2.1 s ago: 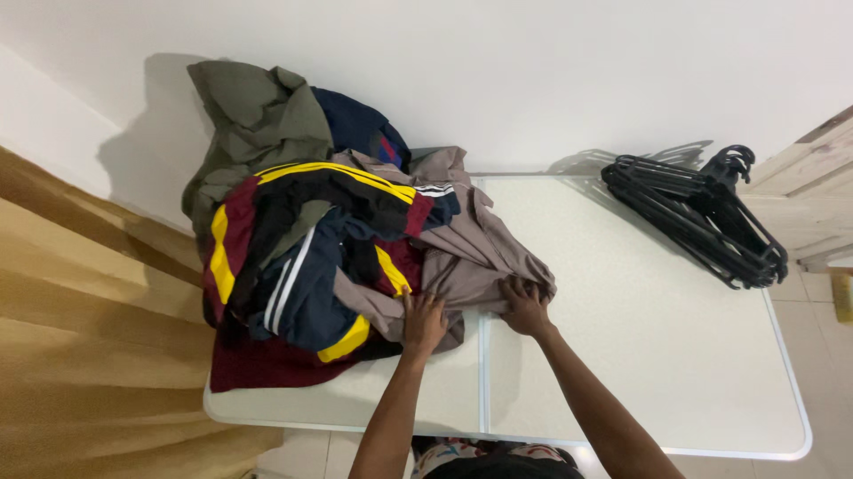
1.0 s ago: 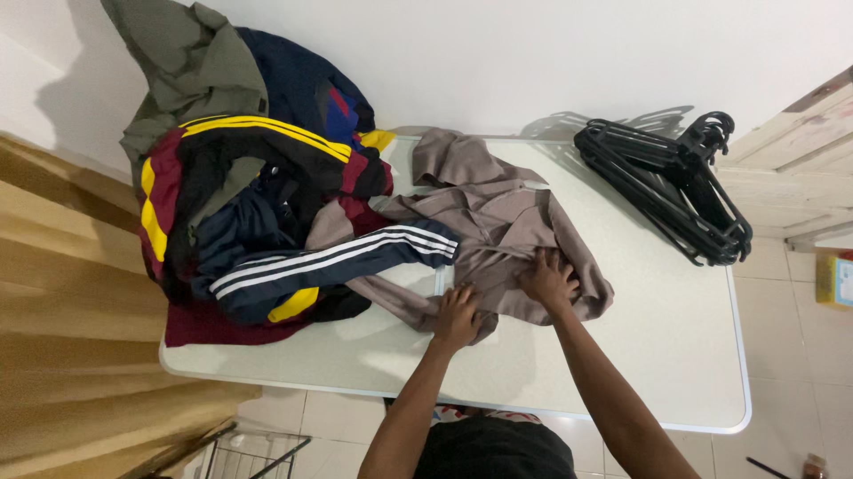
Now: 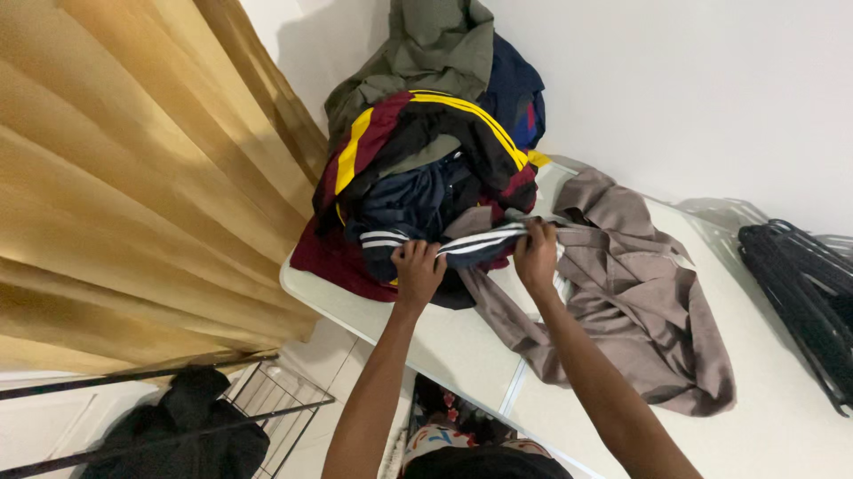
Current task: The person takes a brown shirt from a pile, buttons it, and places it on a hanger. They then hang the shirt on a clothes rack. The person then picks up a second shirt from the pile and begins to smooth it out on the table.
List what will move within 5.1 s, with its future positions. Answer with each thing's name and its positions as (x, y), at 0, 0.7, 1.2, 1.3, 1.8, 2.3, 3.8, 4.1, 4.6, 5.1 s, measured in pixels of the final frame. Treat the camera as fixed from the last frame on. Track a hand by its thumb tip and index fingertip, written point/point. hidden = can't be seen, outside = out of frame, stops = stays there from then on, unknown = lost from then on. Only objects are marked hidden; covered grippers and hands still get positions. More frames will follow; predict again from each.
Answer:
brown collared shirt: (633, 295) (633, 295) (633, 295) (633, 295) (630, 298) (623, 317) (599, 332) (623, 336) (633, 338) (641, 354)
navy track pants with white stripes: (433, 246) (416, 131) (443, 123) (453, 145) stops
left hand: (444, 255)/(438, 245) (403, 172)/(389, 141) (453, 186)/(453, 151) (478, 197)/(484, 166) (563, 318)/(577, 298) (583, 357)/(575, 333) (546, 359)/(544, 340) (562, 325)/(554, 308) (567, 329)/(557, 322) (555, 297)/(546, 290)
right hand: (527, 236)/(528, 223) (437, 116)/(418, 75) (480, 127)/(481, 103) (515, 145)/(517, 124) (630, 310)/(654, 296) (599, 360)/(617, 345) (616, 323)/(629, 306) (702, 329)/(705, 324) (665, 334)/(675, 315) (643, 379)/(680, 374)

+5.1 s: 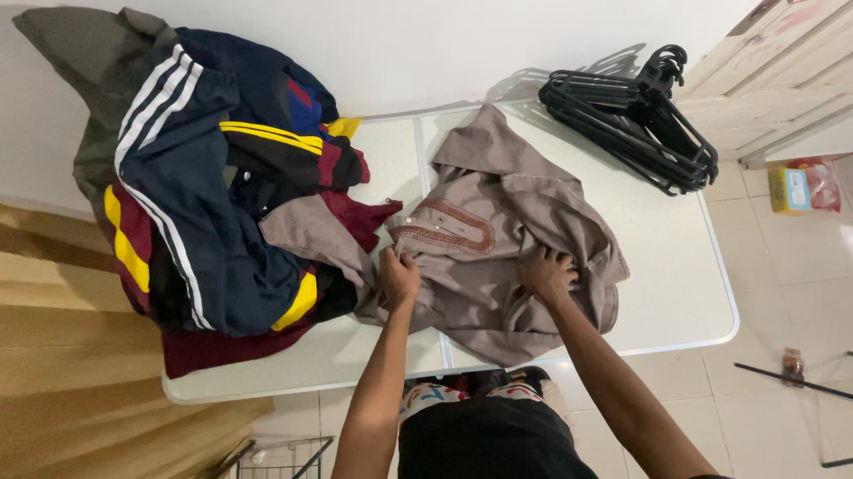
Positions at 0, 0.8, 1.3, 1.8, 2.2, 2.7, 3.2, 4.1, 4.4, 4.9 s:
brown collared shirt: (504, 250) (498, 263) (484, 293) (481, 292) (487, 297) (488, 286) (486, 276) (492, 251) (489, 253) (489, 226)
left hand: (407, 254)/(397, 252) (440, 285)/(416, 268) (453, 281)/(429, 263) (447, 298)/(414, 282) (441, 304)/(428, 274) (427, 285)/(423, 259) (427, 254)/(430, 225) (437, 198)/(426, 204) (438, 208)/(422, 203) (437, 186)/(416, 158)
right hand: (518, 269)/(543, 244) (514, 269)/(524, 249) (489, 269)/(490, 271) (492, 259)/(492, 231) (503, 276)/(506, 263) (506, 215)/(499, 202) (508, 226)/(515, 203) (515, 178)/(527, 176) (519, 179)/(526, 178) (514, 158)/(523, 134)

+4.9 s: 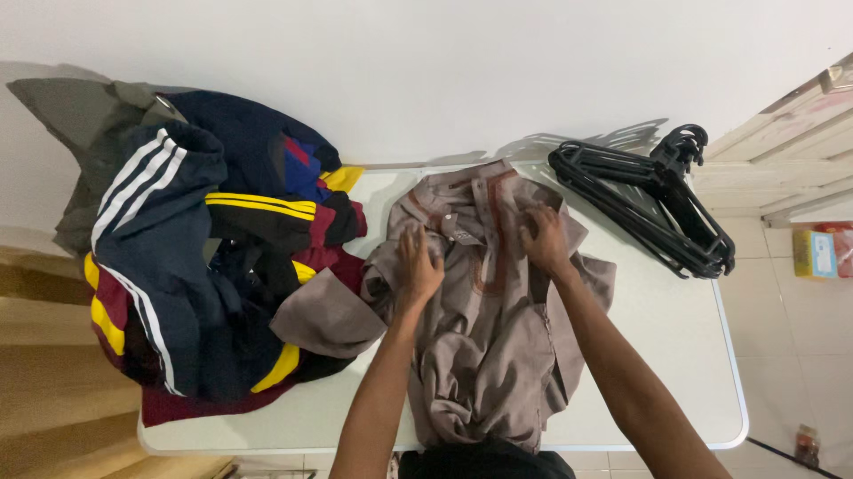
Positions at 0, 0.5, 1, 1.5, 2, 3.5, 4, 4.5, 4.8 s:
brown collared shirt: (486, 306) (485, 309) (485, 313) (476, 318) (469, 343) (472, 369) (480, 364) (483, 378) (481, 382)
left hand: (439, 252)/(419, 222) (434, 289)/(424, 264) (437, 333)/(431, 308) (428, 366)/(423, 352) (400, 417)/(393, 400) outside/(453, 445) (458, 471)/(449, 449) outside/(448, 478) outside
right hand: (521, 229)/(532, 205) (523, 256)/(535, 230) (497, 325)/(506, 294) (491, 326)/(500, 296) (502, 356)/(512, 331) (486, 428)/(502, 403) (507, 464)/(511, 444) (570, 456)/(566, 446) (559, 464)/(566, 455)

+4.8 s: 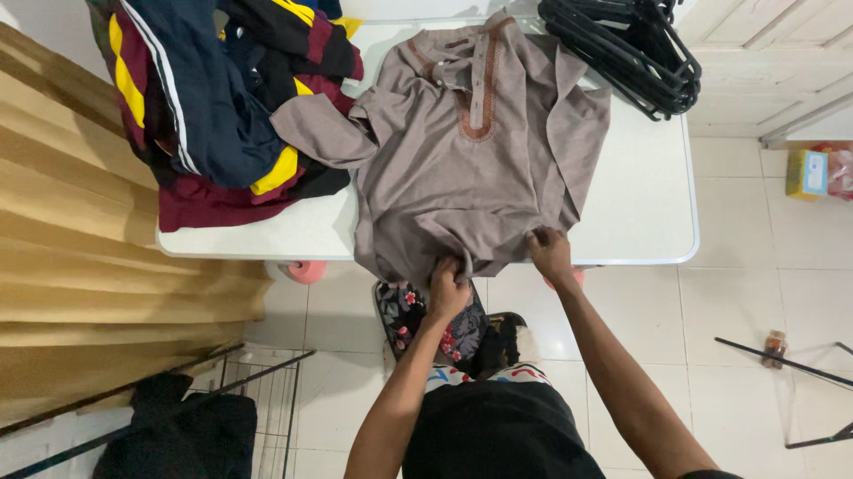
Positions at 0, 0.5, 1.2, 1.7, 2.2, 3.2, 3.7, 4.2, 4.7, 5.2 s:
brown collared shirt: (469, 157) (473, 164) (475, 149) (476, 133) (478, 125) (480, 103) (471, 99) (470, 100) (471, 113) (480, 125)
left hand: (464, 273)/(462, 267) (487, 329)/(480, 306) (432, 232)/(419, 205) (427, 187)/(414, 161) (439, 164)/(424, 140) (443, 81)/(426, 58) (445, 87)/(435, 64) (441, 163)/(437, 144) (420, 199)/(415, 176) (501, 253)/(496, 231)
right hand: (531, 234)/(538, 233) (586, 235)/(582, 226) (525, 199)/(535, 172) (509, 159)/(552, 138) (507, 125)/(571, 96) (493, 70)/(526, 24) (499, 66)/(521, 36) (490, 165)/(505, 141) (516, 190)/(531, 173) (576, 211)/(584, 220)

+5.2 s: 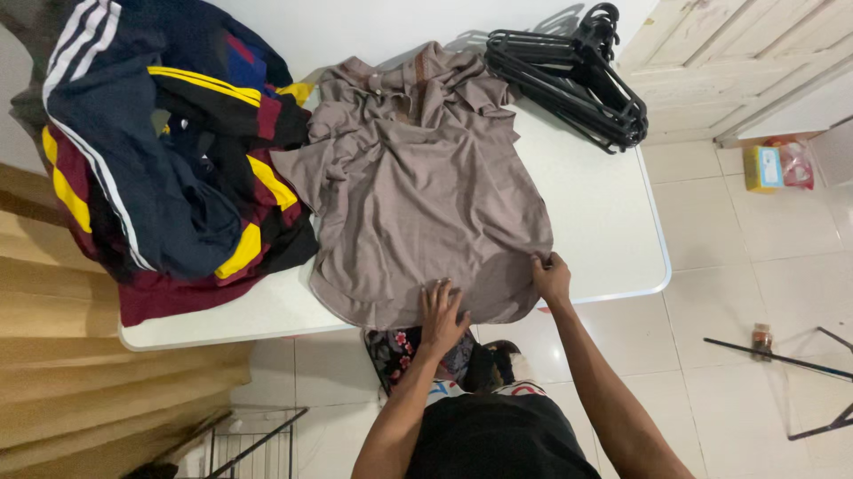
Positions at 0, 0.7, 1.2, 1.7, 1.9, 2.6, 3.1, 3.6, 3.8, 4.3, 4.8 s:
left hand: (466, 314)/(458, 292) (486, 310)/(483, 303) (453, 322)/(444, 302) (419, 325)/(413, 318) (385, 316)/(381, 308) (331, 286)/(318, 274) (323, 269)/(320, 272) (370, 302)/(357, 276) (360, 304)/(348, 280) (403, 291)/(394, 268) (433, 284)/(418, 262)
right hand: (534, 257)/(543, 264) (553, 259)/(563, 252) (565, 255)/(575, 241) (499, 293)/(512, 264) (472, 291)/(477, 267) (451, 293)/(453, 271) (425, 298)/(433, 268) (401, 297)/(408, 269) (431, 288)/(441, 261) (462, 283)/(482, 258) (503, 257)/(517, 234)

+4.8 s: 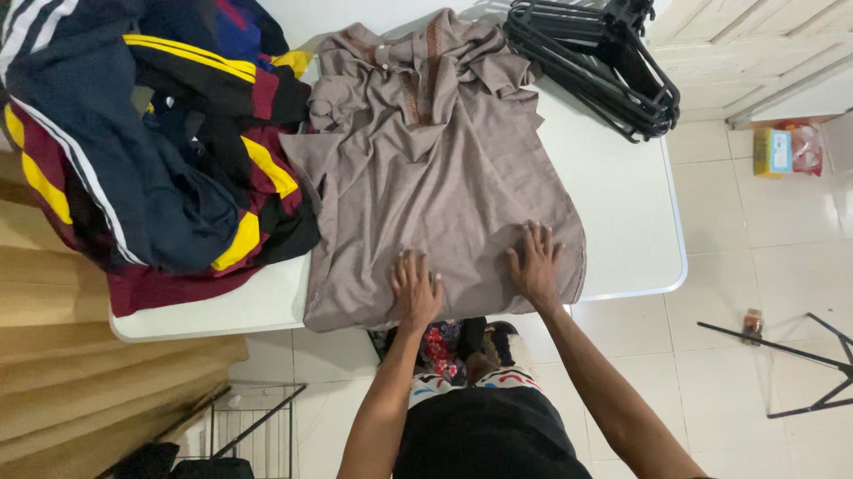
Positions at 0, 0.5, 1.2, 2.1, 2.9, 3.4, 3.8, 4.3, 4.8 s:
brown collared shirt: (433, 176) (438, 172) (432, 170) (427, 172) (429, 170) (423, 169) (418, 158) (422, 156) (434, 158)
left hand: (436, 277)/(421, 254) (463, 279)/(444, 250) (470, 275)/(448, 243) (459, 266)/(440, 238) (401, 267)/(381, 249) (328, 247)/(301, 234) (349, 243)/(332, 219) (360, 244)/(349, 220) (382, 237)/(368, 211)
right hand: (510, 251)/(526, 227) (502, 251)/(512, 230) (506, 233)/(513, 209) (518, 212)/(531, 188) (501, 217)/(521, 191) (452, 235)/(470, 207) (414, 241)/(431, 213) (466, 218)/(470, 205) (507, 188)/(521, 168)

